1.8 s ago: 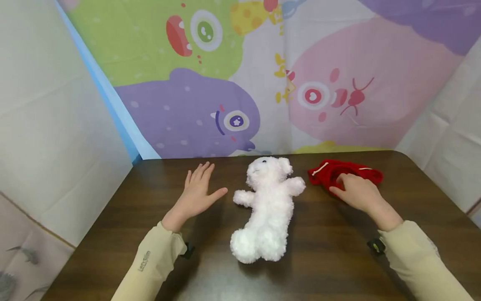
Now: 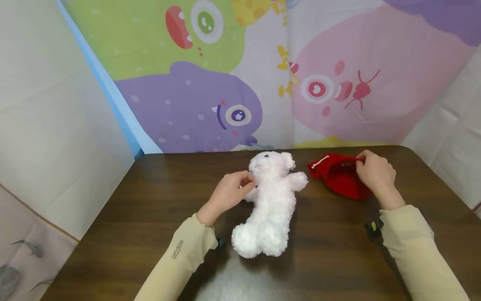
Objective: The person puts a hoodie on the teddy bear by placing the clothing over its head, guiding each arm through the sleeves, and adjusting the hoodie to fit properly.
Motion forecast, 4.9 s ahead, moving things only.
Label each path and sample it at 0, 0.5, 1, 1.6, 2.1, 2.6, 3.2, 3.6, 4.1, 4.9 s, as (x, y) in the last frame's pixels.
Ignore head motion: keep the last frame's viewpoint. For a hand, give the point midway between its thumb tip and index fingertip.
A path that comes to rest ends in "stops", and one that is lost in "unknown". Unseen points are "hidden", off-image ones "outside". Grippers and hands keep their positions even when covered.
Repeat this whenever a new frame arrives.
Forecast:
small red hoodie: (342, 175) (329, 168) (321, 160) (300, 163) (287, 166) (280, 178) (276, 162) (269, 149) (264, 143) (271, 149)
left hand: (253, 183) (262, 184) (275, 188) (284, 185) (262, 168) (251, 160) (242, 144) (237, 131) (234, 127) (251, 161)
right hand: (349, 160) (342, 146) (331, 133) (314, 127) (297, 141) (284, 170) (298, 145) (290, 134) (283, 126) (278, 158)

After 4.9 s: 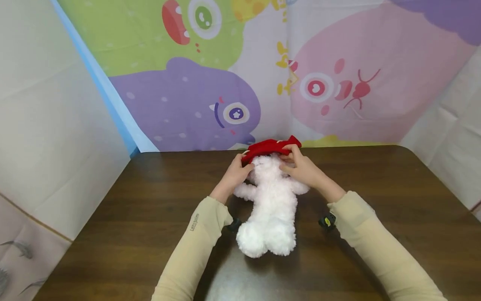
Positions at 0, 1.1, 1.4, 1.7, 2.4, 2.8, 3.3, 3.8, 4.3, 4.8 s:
white teddy bear: (274, 203) (277, 221) (276, 221) (269, 224) (269, 224) (269, 224) (266, 224) (273, 224) (276, 224) (278, 224)
small red hoodie: (270, 148) (273, 166) (270, 164) (268, 158) (263, 156) (266, 158) (265, 161) (264, 163) (275, 161) (277, 164)
left hand: (249, 160) (254, 172) (250, 167) (248, 163) (243, 159) (249, 165) (254, 176) stops
right hand: (277, 158) (284, 183) (286, 176) (284, 160) (283, 153) (284, 167) (278, 176) (278, 170) (278, 168) (277, 177)

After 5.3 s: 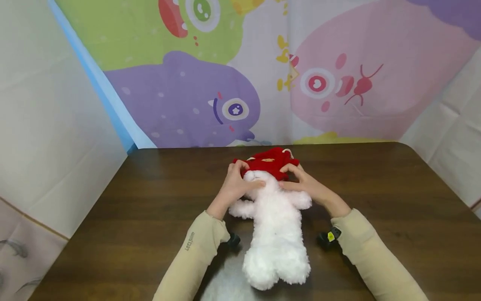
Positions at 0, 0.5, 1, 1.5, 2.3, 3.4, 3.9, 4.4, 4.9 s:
white teddy bear: (277, 219) (284, 217) (288, 220) (290, 214) (290, 216) (281, 223) (280, 223) (280, 222) (281, 218)
left hand: (254, 175) (247, 173) (254, 173) (244, 180) (248, 168) (250, 180) (259, 173) (260, 178) (259, 183)

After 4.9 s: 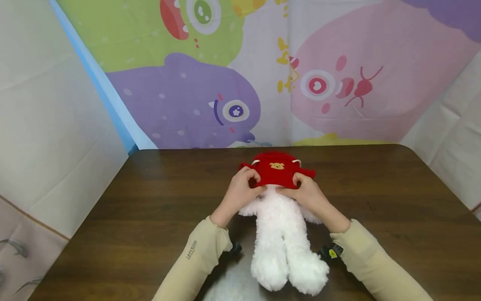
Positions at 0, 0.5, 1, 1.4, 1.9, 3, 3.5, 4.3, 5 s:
right hand: (281, 187) (287, 186) (287, 182) (283, 186) (275, 184) (287, 176) (284, 183) (283, 183) (280, 169)

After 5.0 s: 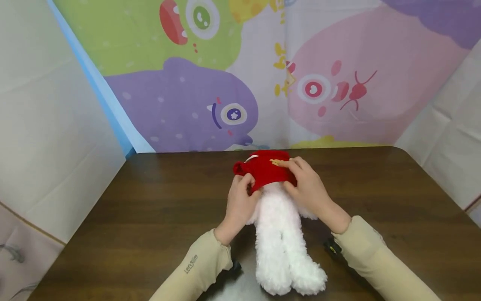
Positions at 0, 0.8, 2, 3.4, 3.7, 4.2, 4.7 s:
white teddy bear: (279, 221) (279, 226) (289, 226) (293, 232) (281, 229) (279, 229) (274, 232)
small red hoodie: (267, 168) (270, 181) (272, 186) (273, 188) (271, 184) (271, 185) (270, 190)
right hand: (278, 171) (269, 194) (280, 181) (282, 183) (281, 181) (281, 178) (271, 183)

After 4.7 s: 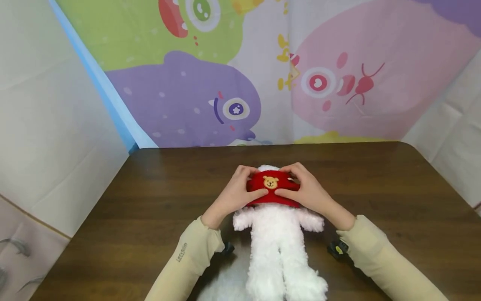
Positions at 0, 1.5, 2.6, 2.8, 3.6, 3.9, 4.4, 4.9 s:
white teddy bear: (277, 229) (276, 231) (263, 234) (262, 233) (266, 235) (268, 233) (269, 234) (273, 234)
small red hoodie: (272, 186) (274, 198) (265, 201) (263, 200) (267, 207) (267, 203) (269, 206) (271, 205)
left hand: (259, 180) (257, 193) (254, 177) (252, 173) (249, 171) (246, 174) stops
right hand: (274, 180) (282, 186) (277, 183) (278, 184) (283, 182) (286, 174) (286, 177) (289, 173)

